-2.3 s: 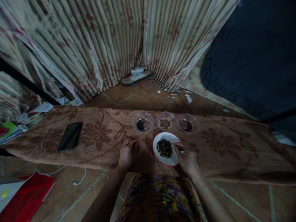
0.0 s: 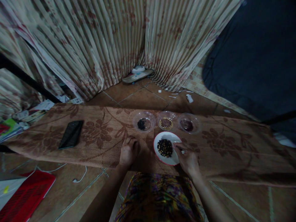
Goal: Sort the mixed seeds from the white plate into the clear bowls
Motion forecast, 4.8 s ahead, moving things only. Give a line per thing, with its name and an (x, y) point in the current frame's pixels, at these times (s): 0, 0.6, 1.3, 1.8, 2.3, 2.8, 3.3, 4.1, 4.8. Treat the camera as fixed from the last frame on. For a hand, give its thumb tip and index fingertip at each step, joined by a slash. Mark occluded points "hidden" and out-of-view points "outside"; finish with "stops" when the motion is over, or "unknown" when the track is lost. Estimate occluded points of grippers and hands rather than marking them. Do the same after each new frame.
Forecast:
metal tweezers: (176, 145) (177, 145) (162, 129) (182, 143) (179, 144) (178, 145) (177, 145) (183, 130) (181, 147)
right hand: (174, 146)/(172, 146) (175, 145)/(173, 146) (159, 127)/(156, 127) (180, 144)/(178, 144) (176, 145)/(174, 145) (176, 146)/(173, 146) (175, 146)/(173, 146) (181, 130)/(179, 130) (179, 148)/(177, 147)

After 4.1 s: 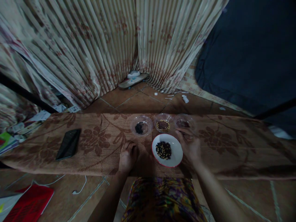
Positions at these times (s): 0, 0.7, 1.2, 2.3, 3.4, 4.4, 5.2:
metal tweezers: (180, 131) (179, 148) (178, 147) (178, 148) (187, 149) (182, 151) (181, 151)
right hand: (177, 132)/(176, 131) (177, 149)/(175, 149) (176, 148)/(175, 148) (176, 148)/(174, 149) (185, 150)/(183, 148) (180, 152)/(177, 151) (179, 151)/(177, 152)

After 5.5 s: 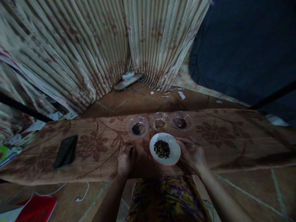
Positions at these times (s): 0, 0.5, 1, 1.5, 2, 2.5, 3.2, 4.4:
metal tweezers: (181, 141) (177, 142) (171, 146) (170, 146) (173, 128) (176, 146) (169, 151) (169, 150)
right hand: (177, 141)/(175, 140) (175, 143)/(174, 142) (169, 146)/(166, 146) (168, 146)/(166, 146) (172, 130)/(171, 130) (175, 148)/(173, 146) (168, 152)/(166, 151) (167, 152)/(165, 150)

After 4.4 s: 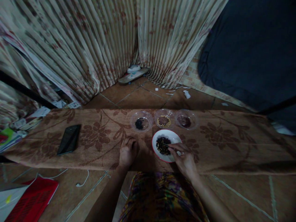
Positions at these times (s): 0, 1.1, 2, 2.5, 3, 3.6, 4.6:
metal tweezers: (172, 147) (172, 147) (178, 153) (192, 152) (184, 144) (184, 146) (183, 148)
right hand: (170, 148)/(167, 147) (170, 147)/(168, 146) (176, 152)/(172, 153) (191, 150)/(186, 150) (181, 144)/(177, 144) (182, 147)/(178, 146) (181, 149)/(178, 148)

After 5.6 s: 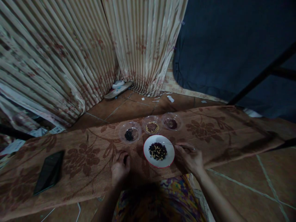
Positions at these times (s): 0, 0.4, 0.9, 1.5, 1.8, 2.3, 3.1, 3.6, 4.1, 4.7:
metal tweezers: (180, 146) (176, 149) (176, 148) (174, 148) (174, 149) (187, 126) (177, 150) stops
right hand: (176, 145)/(175, 145) (174, 148)/(173, 148) (174, 149)/(173, 149) (172, 150)/(171, 151) (173, 150)/(171, 151) (185, 126)/(184, 126) (174, 150)/(173, 150) stops

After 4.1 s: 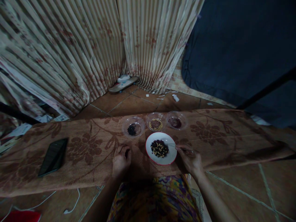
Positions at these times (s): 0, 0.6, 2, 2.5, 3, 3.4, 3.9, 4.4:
metal tweezers: (179, 147) (179, 148) hidden (189, 127) (180, 149) (178, 148) stops

